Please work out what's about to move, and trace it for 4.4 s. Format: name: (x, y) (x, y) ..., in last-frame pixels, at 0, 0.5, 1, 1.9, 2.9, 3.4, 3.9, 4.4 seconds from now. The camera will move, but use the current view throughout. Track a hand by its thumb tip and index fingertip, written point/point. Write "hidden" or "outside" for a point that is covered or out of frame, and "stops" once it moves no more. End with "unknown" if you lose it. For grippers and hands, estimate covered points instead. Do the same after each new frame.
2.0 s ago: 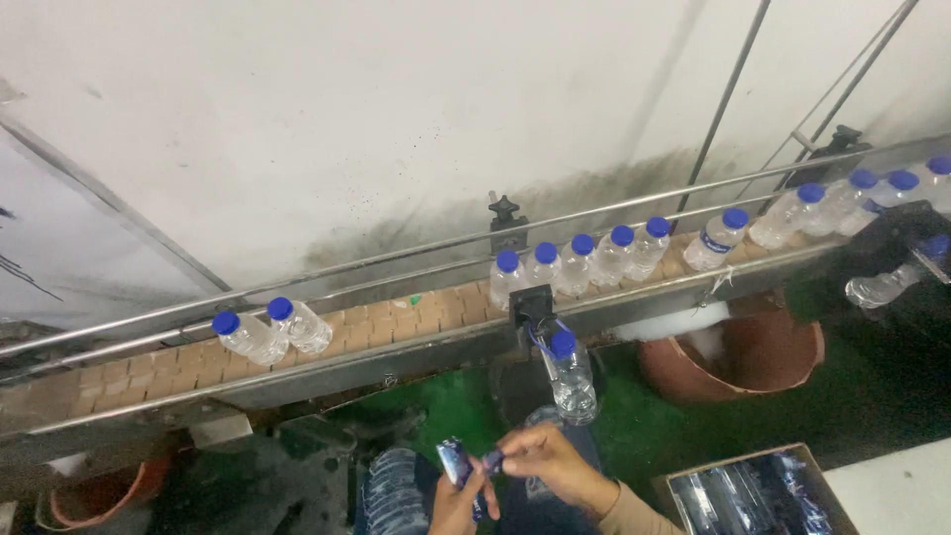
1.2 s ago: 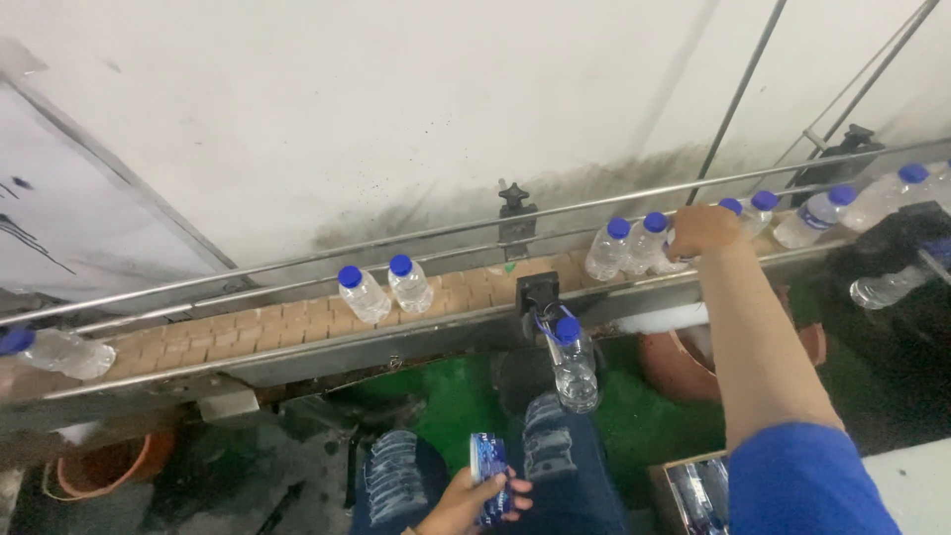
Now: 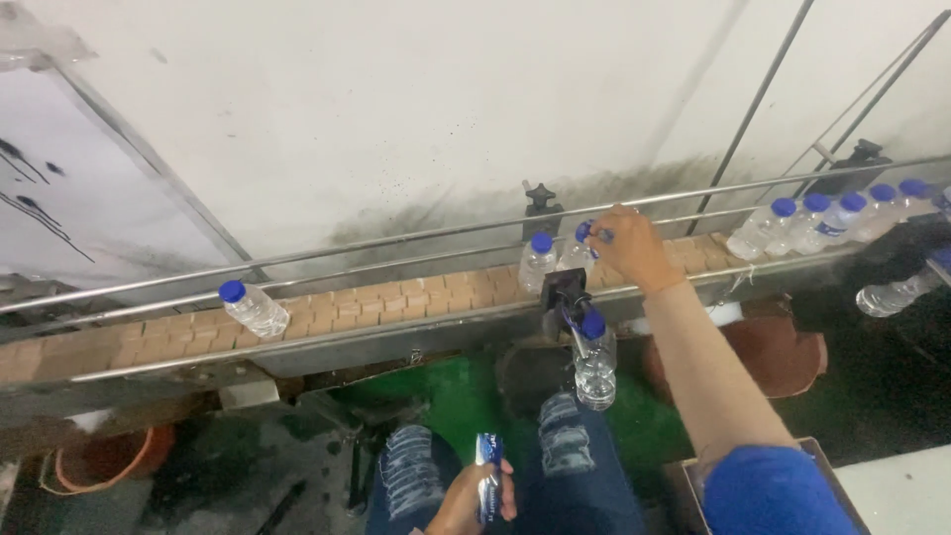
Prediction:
stack of blue label sleeves: (487, 474) (487, 473) (454, 452) (471, 469) (462, 479) (457, 474) stops
blue label sleeve: (597, 236) (629, 253) (689, 250) (689, 250) (689, 250) hidden hidden hidden
blue label sleeve: hidden hidden (459, 440) (463, 246) (681, 245) stops
left hand: (495, 460)/(509, 468) (497, 472)/(508, 469) (474, 446)/(473, 448) (474, 460)/(494, 457) (473, 476)/(480, 473) (472, 468)/(470, 470) stops
right hand: (590, 237)/(591, 235) (631, 270)/(627, 244) (475, 437)/(477, 388) (485, 252)/(492, 253) (499, 293)/(499, 277) (503, 289)/(505, 275) (500, 287)/(507, 285) (501, 287)/(507, 286)

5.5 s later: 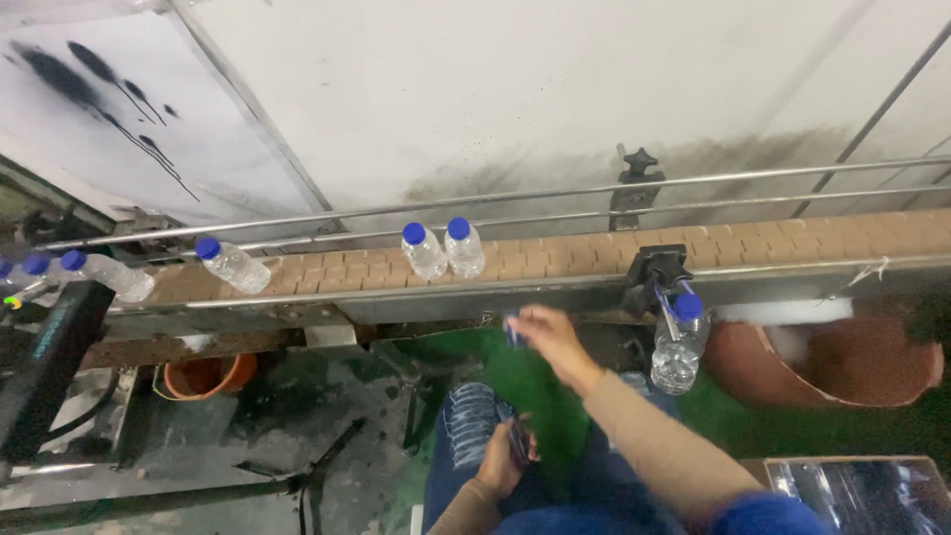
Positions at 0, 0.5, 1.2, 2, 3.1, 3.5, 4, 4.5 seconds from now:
stack of blue label sleeves: (517, 441) (525, 435) (505, 428) (522, 434) (493, 426) (515, 436) (527, 435) (498, 429)
blue label sleeve: (513, 328) (523, 239) (935, 223) (935, 223) (935, 223) (935, 223) hidden hidden
blue label sleeve: hidden hidden hidden (476, 234) (651, 248) stops
blue label sleeve: hidden hidden hidden hidden (510, 419) (492, 250) (540, 245) (615, 246)
left hand: (511, 417)/(531, 418) (535, 432)/(543, 431) (521, 421)/(520, 414) (531, 435)/(540, 424) (505, 414)/(511, 415) (515, 422)/(531, 417) (538, 428)/(543, 430) (512, 418)/(514, 413)
right hand: (510, 324)/(507, 323) (524, 243)/(507, 208) (516, 412)/(518, 365) (467, 236)/(467, 232) (514, 421)/(515, 415) (494, 257)/(492, 266) (548, 254)/(536, 235) (507, 419)/(506, 383)

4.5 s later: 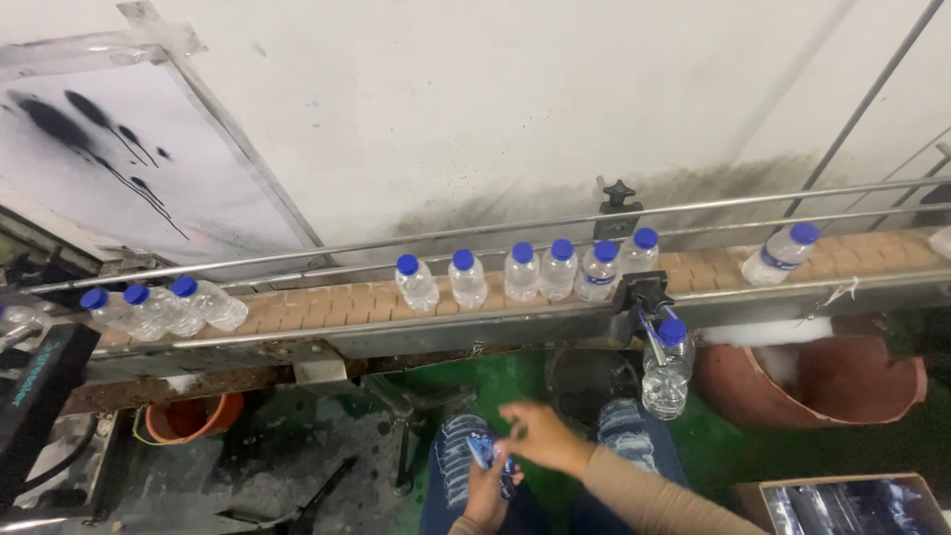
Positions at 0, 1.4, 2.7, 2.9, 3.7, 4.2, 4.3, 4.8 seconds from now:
stack of blue label sleeves: (490, 459) (513, 464) (497, 463) (508, 463) (504, 460) (484, 454) (485, 455) (501, 462)
blue label sleeve: hidden hidden (503, 401) (522, 253) (689, 266) stops
blue label sleeve: hidden hidden hidden hidden hidden (505, 446) (510, 442) (552, 320)
left hand: (505, 448)/(506, 443) (524, 459)/(525, 466) (506, 445)/(514, 449) (512, 456)/(527, 448) (520, 454)/(519, 451) (504, 446)/(505, 442) (502, 445)/(505, 438) (506, 448)/(520, 447)
right hand: (499, 448)/(497, 412) (612, 244)/(630, 199) (505, 396)/(504, 398) (520, 268)/(520, 270) (566, 275)/(565, 244) (500, 459)/(508, 450) (503, 458)/(505, 441) (558, 325)/(556, 323)

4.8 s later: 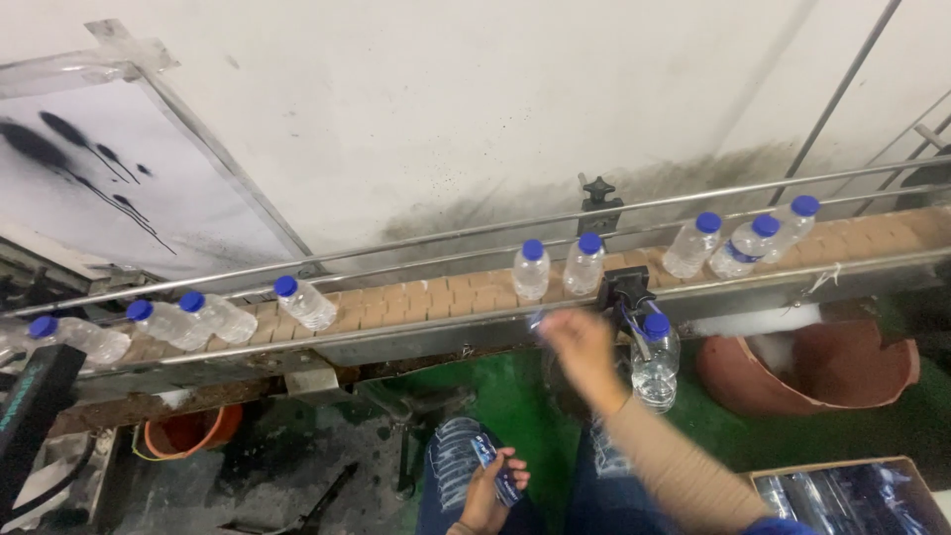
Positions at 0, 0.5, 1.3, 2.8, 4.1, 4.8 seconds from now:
stack of blue label sleeves: (495, 467) (506, 469) (500, 464) (513, 473) stops
clear water bottle with blue cap: (221, 317) (221, 317) (221, 317) (221, 317) (712, 250) (812, 252)
blue label sleeve: (536, 322) (641, 243) (753, 247) hidden hidden hidden
blue label sleeve: hidden hidden hidden (554, 243) (703, 234) (784, 236)
left hand: (500, 453)/(514, 451) (510, 465)/(528, 452) (517, 460)/(521, 459) (525, 466)/(532, 464) (524, 469)/(525, 470) (521, 473)/(524, 466)
right hand: (543, 327)/(540, 326) (638, 260)/(625, 229) (519, 446)/(522, 412) (547, 254)/(541, 231) (707, 235)/(698, 229) (779, 258)/(793, 228)

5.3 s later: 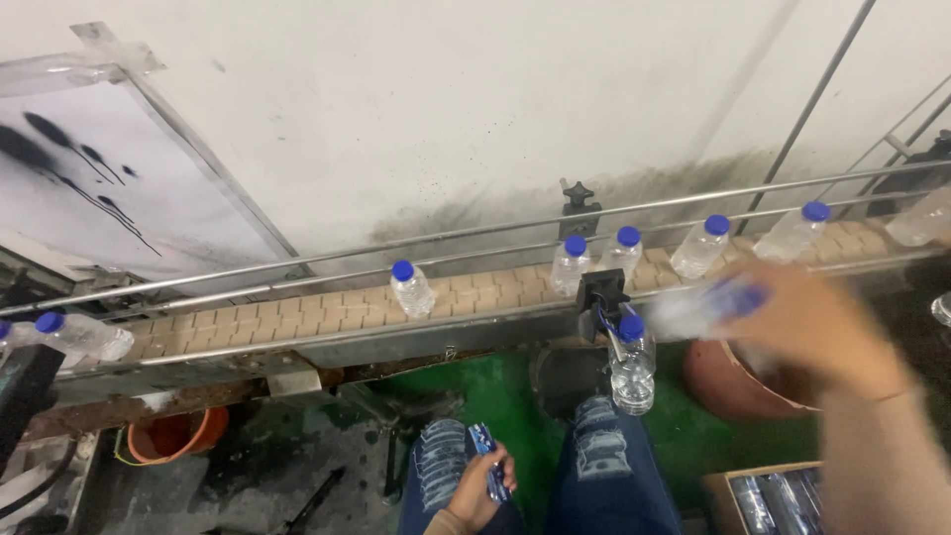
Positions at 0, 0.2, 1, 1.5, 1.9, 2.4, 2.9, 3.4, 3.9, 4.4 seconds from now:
stack of blue label sleeves: (489, 459) (496, 455) (457, 435) (453, 439) (452, 442) (448, 444) (450, 445) (452, 450) (446, 450) (456, 462)
clear water bottle with blue cap: (704, 308) (541, 447) (488, 428) (483, 431) (482, 432) (484, 432) (483, 437) (481, 444) (454, 444) (427, 327)
blue label sleeve: (733, 300) (552, 431) (470, 402) (471, 405) (476, 404) (489, 395) (481, 406) (473, 452) (451, 437) (425, 327)
left hand: (504, 450)/(502, 453) (499, 455)/(508, 452) (481, 446)/(502, 428) (473, 452)/(501, 435) (474, 453)/(498, 433) (474, 453)/(491, 430) (489, 459)/(494, 441) (482, 467)/(493, 433) (460, 464)/(494, 439) (466, 449)/(468, 455)
right hand: (717, 333)/(712, 298) (561, 458)/(543, 425) (494, 410)/(478, 361) (503, 428)/(514, 414) (507, 421)/(515, 403) (520, 416)/(527, 412) (518, 423)/(486, 373) (488, 473)/(477, 392) (478, 457)/(461, 379) (445, 335)/(462, 279)

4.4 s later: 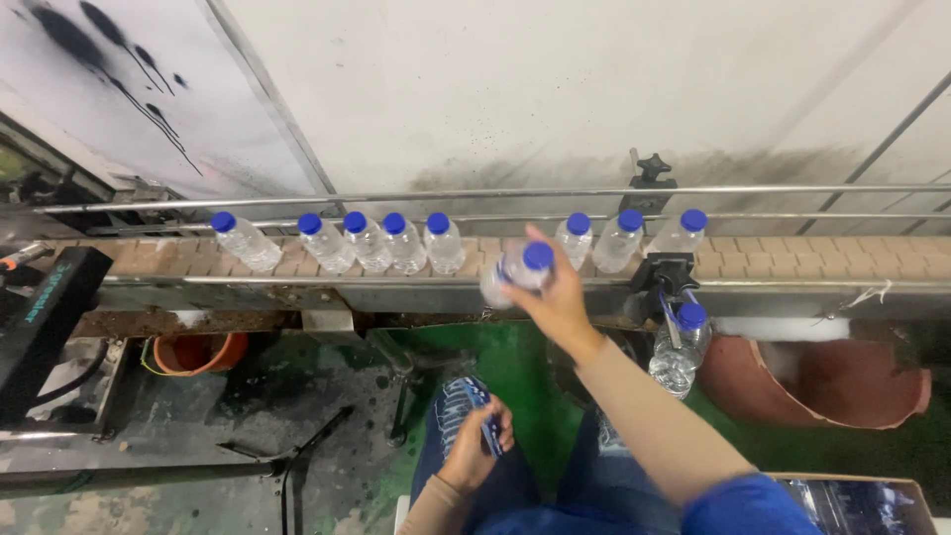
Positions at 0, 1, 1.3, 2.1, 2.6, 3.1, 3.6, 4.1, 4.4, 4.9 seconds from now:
stack of blue label sleeves: (484, 416) (482, 421) (504, 433) (512, 433) (485, 421) (495, 430) (503, 428) (505, 425) (486, 420) (499, 427)
clear water bottle with blue cap: (517, 273) (659, 243) (659, 243) (659, 243) (659, 243) (659, 243) (659, 243) hidden hidden hidden
blue label sleeve: (516, 273) (656, 249) (656, 249) (656, 249) (656, 249) (656, 249) (656, 249) hidden hidden hidden
blue label sleeve: hidden (515, 420) (559, 327) (654, 228) (842, 221) (842, 221) (842, 221) (842, 221) (842, 221) hidden
blue label sleeve: hidden hidden hidden hidden hidden (616, 273) (709, 227) (835, 243) stops
blue label sleeve: hidden hidden hidden hidden hidden hidden hidden hidden (508, 419) (495, 261)
left hand: (496, 406)/(497, 412) (498, 414)/(504, 416) (502, 419)/(519, 413) (519, 427)/(525, 422) (505, 418)/(507, 415) (499, 414)/(514, 427) (507, 432)/(521, 417) (519, 421)/(521, 421) (507, 417)/(511, 421) (509, 419)/(521, 418)
right hand: (501, 289)/(525, 233) (510, 423)/(514, 423) (514, 329)/(521, 341) (635, 244)/(646, 230) (513, 414)/(517, 365) (596, 288)/(595, 295) (695, 246)/(688, 211) (651, 268)/(651, 253) (505, 426)/(510, 422) (489, 274)/(490, 276)

